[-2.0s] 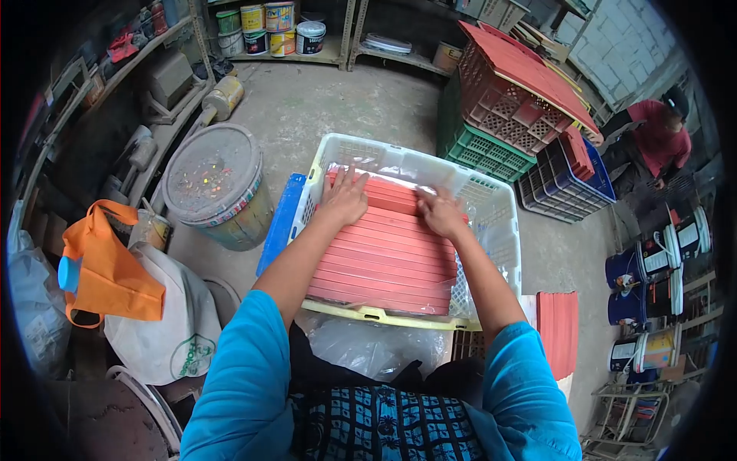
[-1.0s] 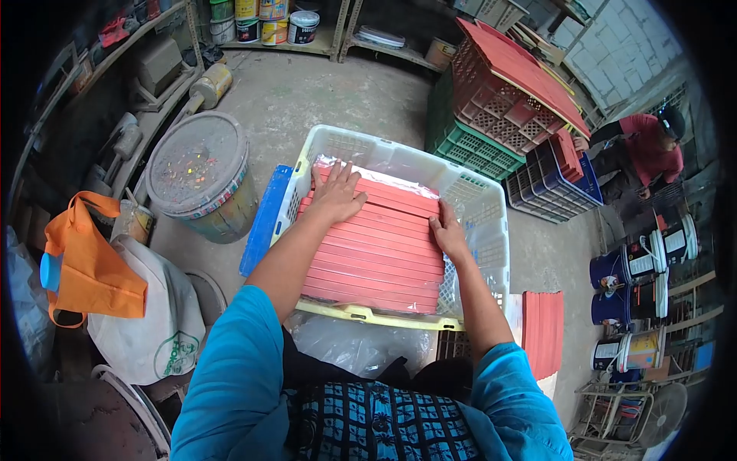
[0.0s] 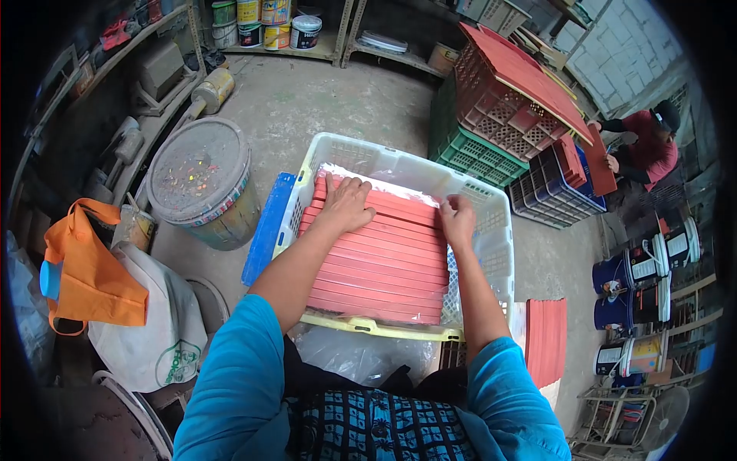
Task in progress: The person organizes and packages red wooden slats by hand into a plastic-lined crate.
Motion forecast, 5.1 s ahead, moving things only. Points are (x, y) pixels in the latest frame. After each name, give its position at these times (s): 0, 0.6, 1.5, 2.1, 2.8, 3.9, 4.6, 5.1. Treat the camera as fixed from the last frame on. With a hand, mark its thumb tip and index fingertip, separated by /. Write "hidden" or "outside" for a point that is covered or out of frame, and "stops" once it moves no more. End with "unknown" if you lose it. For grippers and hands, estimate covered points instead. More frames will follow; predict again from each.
bundle of red wooden slats: (533, 343) (533, 343) (531, 346) (527, 350) (520, 374) (517, 373) (564, 300) (407, 226)
left hand: (369, 212)/(365, 187) (384, 221)/(378, 188) (385, 218)/(387, 189) (384, 216)/(387, 189) unknown
right hand: (443, 204)/(447, 201) (426, 213)/(434, 199) (528, 302)/(542, 300) (517, 356)/(541, 340) (526, 379)/(545, 377) (514, 379)/(522, 383) (580, 293)/(556, 284) (407, 228)/(408, 207)

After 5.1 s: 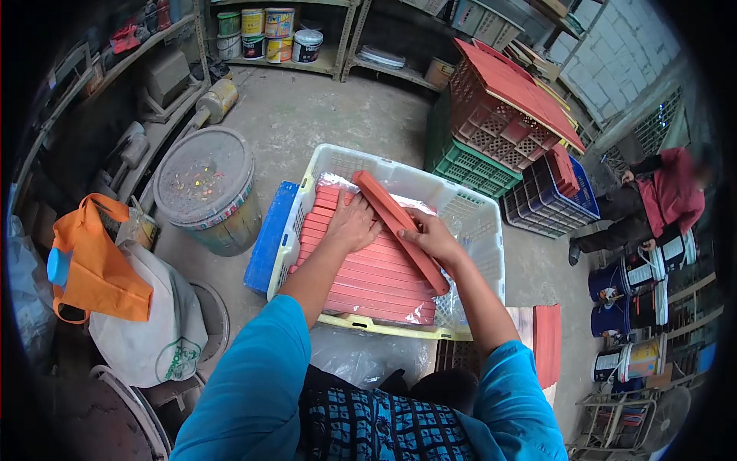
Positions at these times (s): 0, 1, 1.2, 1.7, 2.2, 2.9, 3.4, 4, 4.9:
bundle of red wooden slats: (401, 230) (395, 228) (398, 229) (394, 234) (393, 239) (395, 238) (387, 190) (382, 194) (382, 195)
left hand: (381, 220)/(376, 195) (380, 220)/(375, 196) (380, 221)/(376, 197) (375, 224)/(374, 200) (376, 226)/(372, 203) (378, 225)/(375, 200) (374, 225)/(368, 207) (372, 222)/(368, 206) (376, 215)/(362, 183)
right hand: (401, 232)/(401, 214) (395, 251)/(413, 220) (402, 240)/(415, 223) (392, 231)/(404, 206) (379, 248)/(404, 224) (385, 245)/(402, 215) (392, 203)/(389, 176) (384, 202)/(376, 185) (434, 215)/(444, 209)

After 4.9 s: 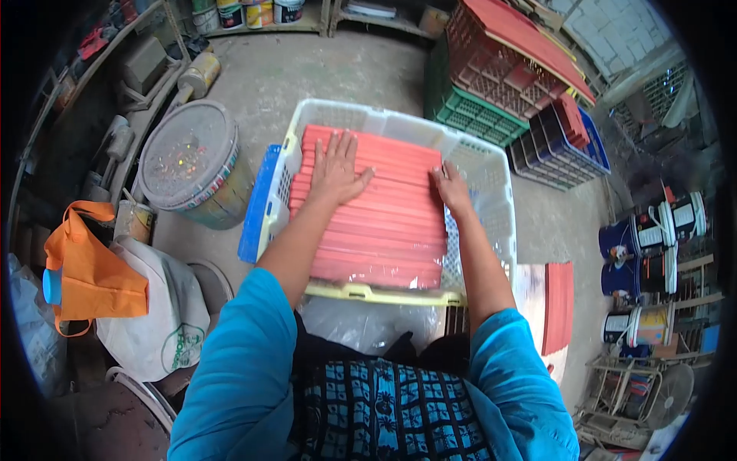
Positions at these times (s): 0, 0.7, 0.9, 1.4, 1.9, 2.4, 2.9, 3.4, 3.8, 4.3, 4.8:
clear plastic sheet: (371, 326) (371, 326) (371, 326) (357, 325) (363, 334) (362, 327) (378, 338) (379, 353) (373, 367) (439, 426) (437, 341)
left hand: (370, 170)/(352, 137) (340, 290)/(337, 281) (368, 375)/(366, 363) (343, 386)/(338, 382) (357, 371)/(344, 365) (362, 370)/(366, 360) (363, 337)/(371, 345) (298, 333)/(327, 337) (258, 344)/(279, 331) (368, 393)/(369, 340) (381, 349)/(400, 350)
right hand: (436, 166)/(446, 159) (473, 300)/(476, 294) (401, 342)/(403, 337) (396, 327)/(403, 317) (407, 320)/(402, 314) (411, 332)/(417, 322) (402, 360)/(405, 346) (419, 351)/(416, 338) (463, 361)/(463, 357) (520, 405)/(516, 420) (530, 312)/(551, 264)

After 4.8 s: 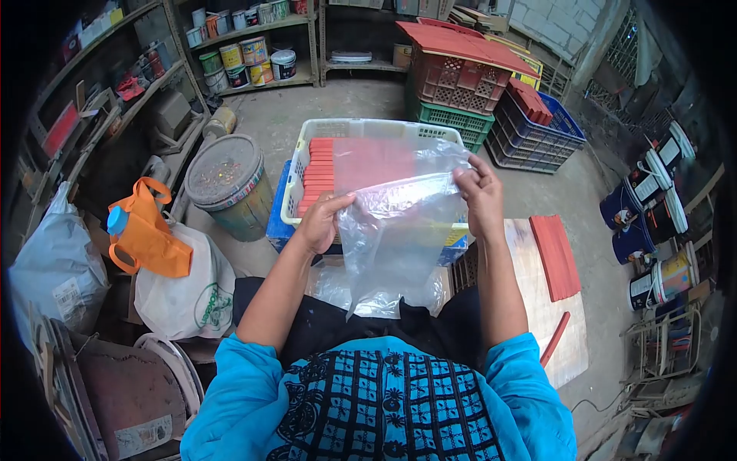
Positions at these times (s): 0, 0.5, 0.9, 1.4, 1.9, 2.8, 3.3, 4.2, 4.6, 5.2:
clear plastic sheet: (394, 207) (361, 174) (370, 148) (364, 192) (366, 196) (367, 196) (367, 197) (360, 197) stops
left hand: (349, 194)/(364, 202) (305, 136)/(323, 138) (310, 139)/(321, 145) (283, 160)/(284, 171) (329, 199)/(323, 204) (339, 209)/(340, 180) (339, 214)/(340, 182) (329, 210)/(330, 177) stops
right hand: (452, 174)/(465, 151) (420, 195)/(422, 175) (422, 122)/(420, 121) (400, 152)/(399, 153) (401, 163)/(397, 162) (411, 196)/(410, 175) (420, 224)/(409, 187) (463, 193)/(471, 171) (563, 291)/(569, 292) (558, 277)/(565, 280)

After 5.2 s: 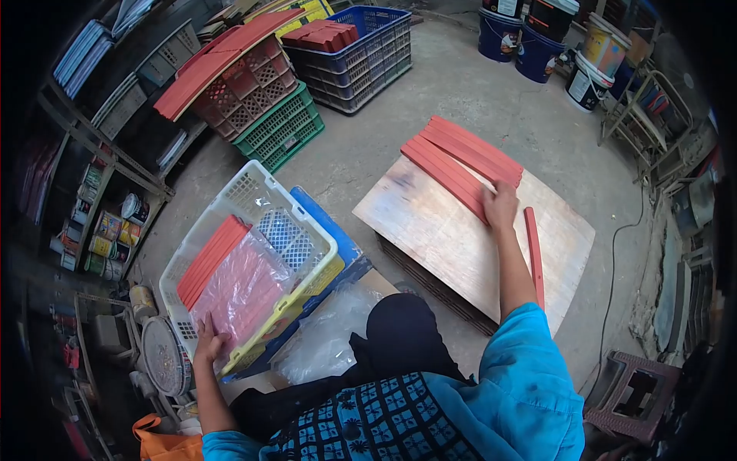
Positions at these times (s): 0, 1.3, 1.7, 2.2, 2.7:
bundle of red wooden slats: (448, 179) (469, 237) (423, 205) (226, 286) (212, 316)
left hand: (228, 338)/(205, 312) (229, 335)/(207, 311) (230, 334)/(208, 312) (217, 339)/(213, 330) (180, 360)/(187, 359)
right hand: (483, 189)/(494, 181) (470, 258)/(486, 243) (427, 242)/(428, 207) (233, 299)/(220, 277) (223, 328)/(210, 305)

